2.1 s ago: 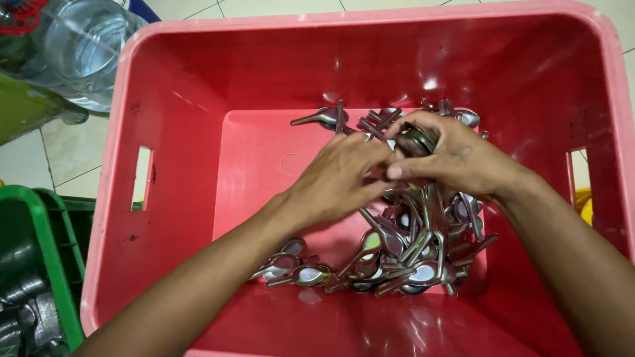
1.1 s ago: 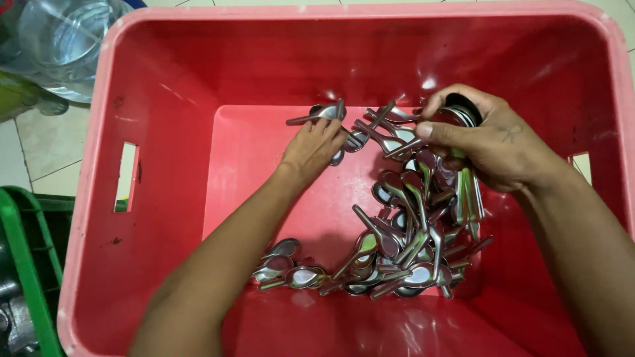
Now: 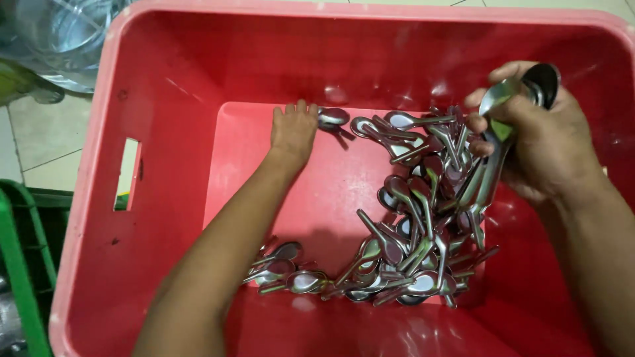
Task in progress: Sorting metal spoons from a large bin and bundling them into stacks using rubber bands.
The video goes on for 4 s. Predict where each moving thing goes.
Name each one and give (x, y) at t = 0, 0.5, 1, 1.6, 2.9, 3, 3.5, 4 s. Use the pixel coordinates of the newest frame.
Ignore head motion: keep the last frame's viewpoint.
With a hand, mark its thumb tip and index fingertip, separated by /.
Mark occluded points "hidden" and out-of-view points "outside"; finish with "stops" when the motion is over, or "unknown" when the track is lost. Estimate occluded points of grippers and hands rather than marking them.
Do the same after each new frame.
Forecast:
stack of metal spoons: (504, 129) (487, 124) (509, 119) (505, 117) (513, 128) (504, 127) (512, 102) (524, 101)
metal soup spoon: (325, 118) (443, 130) hidden hidden hidden hidden hidden hidden
metal soup spoon: (339, 131) (339, 131) (339, 131) (340, 165) (412, 132) (428, 111) (505, 119) hidden
metal soup spoon: hidden hidden hidden hidden (405, 132) (413, 118) (451, 138) (433, 76)
left hand: (305, 126)/(306, 113) (433, 149)/(421, 162) (338, 128)/(321, 117) (347, 140)/(345, 151) (367, 134)/(366, 145) (373, 128)/(371, 137) (410, 158)/(400, 174) (399, 122)/(398, 133)
right hand: (493, 109)/(498, 74) (474, 110)/(497, 75) (519, 100)/(521, 68) (499, 97)/(502, 59) (497, 87)/(510, 75) (476, 97)/(497, 83) (532, 55)/(545, 39) (530, 59)/(527, 45)

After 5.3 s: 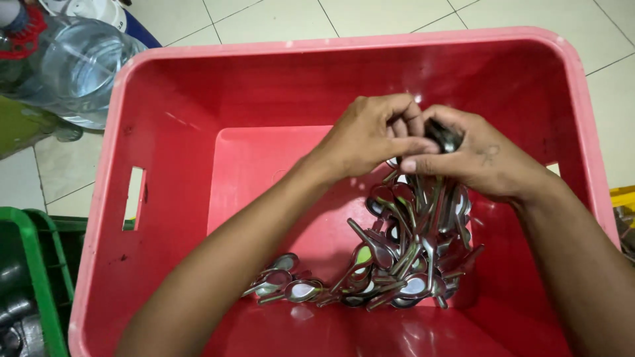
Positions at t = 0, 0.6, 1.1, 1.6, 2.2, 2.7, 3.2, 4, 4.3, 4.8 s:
stack of metal spoons: (442, 164) (472, 148) (478, 127) (491, 126) (480, 151) (481, 135) (507, 114) (482, 156) (494, 145) (485, 143)
metal soup spoon: hidden (390, 126) (462, 115) hidden hidden hidden hidden hidden hidden hidden
metal soup spoon: hidden (395, 149) (379, 152) (363, 156) (488, 160) hidden hidden hidden hidden hidden
left hand: (424, 148)/(412, 138) (363, 148)/(371, 139) (433, 134)/(428, 141) (341, 150)/(339, 153) (421, 109)/(421, 104) (401, 153)/(394, 157) (402, 149)/(398, 158) (444, 136)/(438, 151) (403, 124)/(387, 125) (396, 134)/(401, 130)
right hand: (414, 167)/(414, 141) (467, 123)/(445, 107) (461, 109)/(483, 87) (486, 91)/(496, 64) (474, 128)/(465, 87) (454, 117)/(473, 105) (503, 96)/(528, 43) (446, 161)/(461, 124) (480, 132)/(474, 87) (444, 149)/(450, 118)

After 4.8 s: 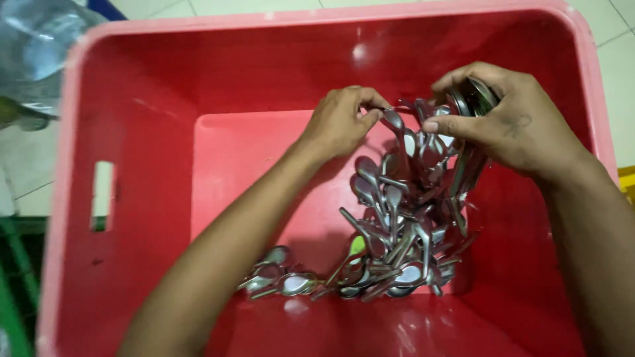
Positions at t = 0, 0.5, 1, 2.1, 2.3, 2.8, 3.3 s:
stack of metal spoons: (472, 124) (370, 179) (305, 225) (324, 232) (336, 247) (371, 235) (361, 241)
left hand: (379, 117)/(384, 112) (339, 144)/(308, 122) (288, 267)/(310, 267) (330, 266)/(328, 276) (338, 285)/(337, 287) (358, 280)/(348, 264) (370, 275)/(367, 287)
right hand: (430, 132)/(435, 98) (355, 141)/(349, 102) (297, 155)/(297, 126) (353, 193)/(328, 125) (337, 213)/(329, 138) (390, 172)/(402, 137) (367, 171)/(371, 139)

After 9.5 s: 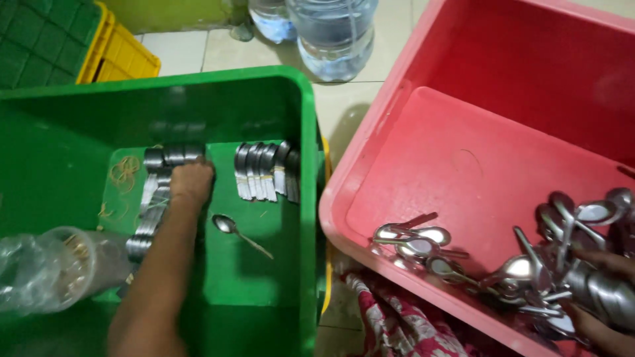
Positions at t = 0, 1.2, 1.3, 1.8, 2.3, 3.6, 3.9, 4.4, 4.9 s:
stack of metal spoons: (600, 293) outside outside outside outside outside outside outside (603, 254)
yellow rubber band: hidden outside outside (598, 220) (618, 230) hidden hidden hidden hidden
left hand: (203, 173)/(202, 175) outside outside (592, 229)/(601, 200) (618, 230)/(619, 208) (610, 242)/(593, 219) outside/(632, 277) (602, 227)/(581, 236) outside/(612, 236)
right hand: (564, 307)/(582, 255) outside outside (606, 291)/(617, 246) (611, 300)/(603, 249) outside outside outside (570, 292)/(555, 277)

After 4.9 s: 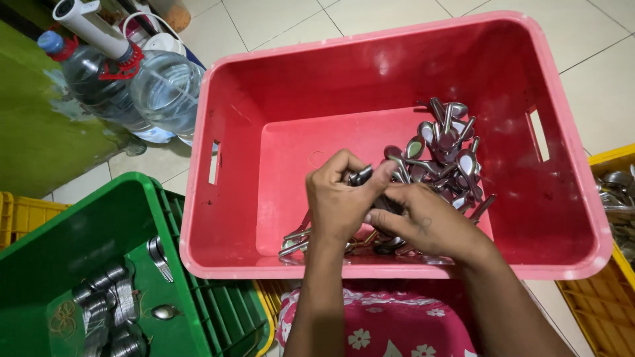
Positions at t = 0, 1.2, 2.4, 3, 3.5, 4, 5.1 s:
stack of metal spoons: (375, 190) (344, 191) (388, 201) (401, 191) (396, 197) (399, 251) (373, 213)
yellow rubber band: hidden (394, 193) (383, 201) (433, 165) (430, 188) (390, 225) (369, 167)
left hand: (389, 168)/(369, 177) (364, 169)/(366, 190) (384, 232)/(395, 168) (411, 227)/(389, 170) (389, 228)/(389, 202) (413, 284)/(411, 275) (374, 234)/(366, 206)
right hand: (374, 225)/(372, 219) (448, 192)/(443, 204) (368, 208)/(372, 194) (412, 157)/(420, 153) (415, 214)/(406, 146) (404, 251)/(365, 196) (374, 194)/(354, 149)

